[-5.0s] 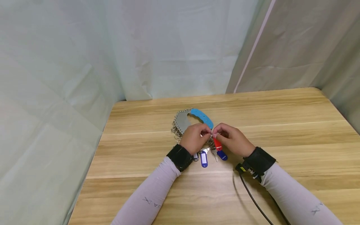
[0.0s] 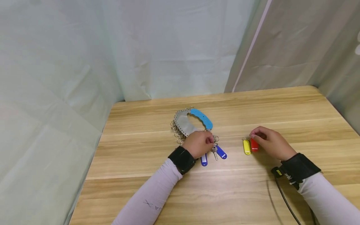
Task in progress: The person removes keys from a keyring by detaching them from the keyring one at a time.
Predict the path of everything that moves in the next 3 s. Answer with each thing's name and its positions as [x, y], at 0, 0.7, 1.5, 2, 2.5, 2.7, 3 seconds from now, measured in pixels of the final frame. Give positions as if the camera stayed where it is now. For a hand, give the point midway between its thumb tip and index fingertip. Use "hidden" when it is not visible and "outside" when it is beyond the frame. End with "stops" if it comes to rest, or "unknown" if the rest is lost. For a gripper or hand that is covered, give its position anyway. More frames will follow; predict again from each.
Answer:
key with red tag: [254, 145] [259, 148] stops
key with blue tag: [220, 153] [221, 152] [220, 148] [219, 144] [217, 142] [215, 138] [215, 138]
left hand: [207, 145] [206, 143] [205, 142] [206, 139] [205, 136] stops
right hand: [245, 137] [249, 141] [247, 138] [235, 135] [215, 134] [209, 138] [206, 140]

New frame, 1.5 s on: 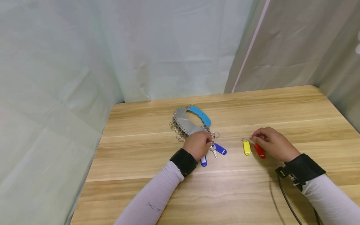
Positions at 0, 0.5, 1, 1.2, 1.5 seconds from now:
key with blue tag: [220, 149] [218, 145] [217, 143] [215, 139] [215, 138]
right hand: [247, 139] [235, 136] [215, 135] [209, 139] [206, 141]

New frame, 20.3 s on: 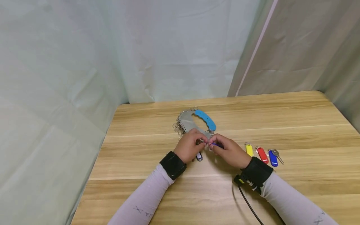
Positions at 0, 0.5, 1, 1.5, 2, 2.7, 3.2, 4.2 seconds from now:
key with blue tag and white label: [216, 145] [215, 147] [214, 149] [215, 152] stops

